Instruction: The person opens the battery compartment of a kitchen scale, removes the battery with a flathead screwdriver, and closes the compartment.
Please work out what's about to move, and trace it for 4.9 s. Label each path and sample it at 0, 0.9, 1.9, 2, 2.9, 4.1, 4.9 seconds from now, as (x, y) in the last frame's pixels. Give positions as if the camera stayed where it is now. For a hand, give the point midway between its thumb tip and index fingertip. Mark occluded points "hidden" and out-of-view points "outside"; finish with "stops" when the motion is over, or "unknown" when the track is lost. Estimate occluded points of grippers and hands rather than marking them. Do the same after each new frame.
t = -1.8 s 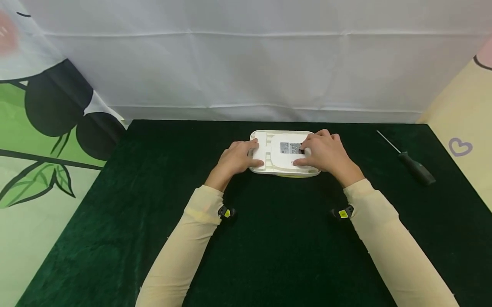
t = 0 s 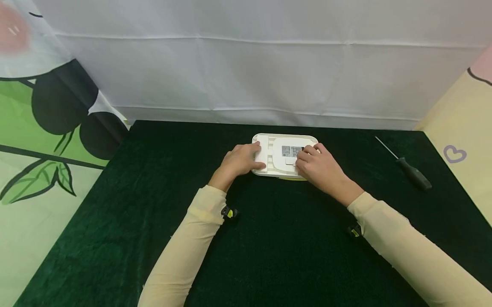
small white battery cover: (294, 161) (297, 151) (341, 149) (345, 153) (348, 157) stops
dark-handled flathead screwdriver: (404, 164) (404, 164) (404, 164) (404, 164) (404, 164) (404, 154) (398, 148)
right hand: (290, 166) (294, 156) (339, 152) (343, 154) (345, 161) (394, 162) (392, 153)

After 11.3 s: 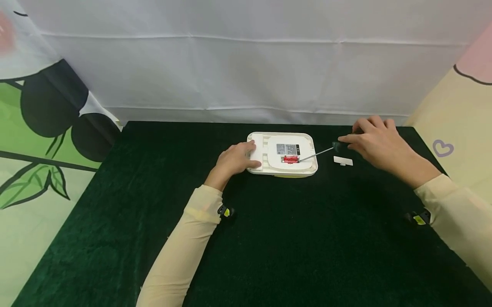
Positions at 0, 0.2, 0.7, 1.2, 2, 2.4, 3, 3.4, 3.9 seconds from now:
dark-handled flathead screwdriver: (341, 145) (340, 144) (342, 146) (342, 157) (343, 145) (340, 142) (335, 156) (343, 148) (340, 142)
right hand: (337, 144) (336, 143) (337, 146) (338, 158) (338, 144) (336, 142) (331, 157) (339, 147) (335, 141)

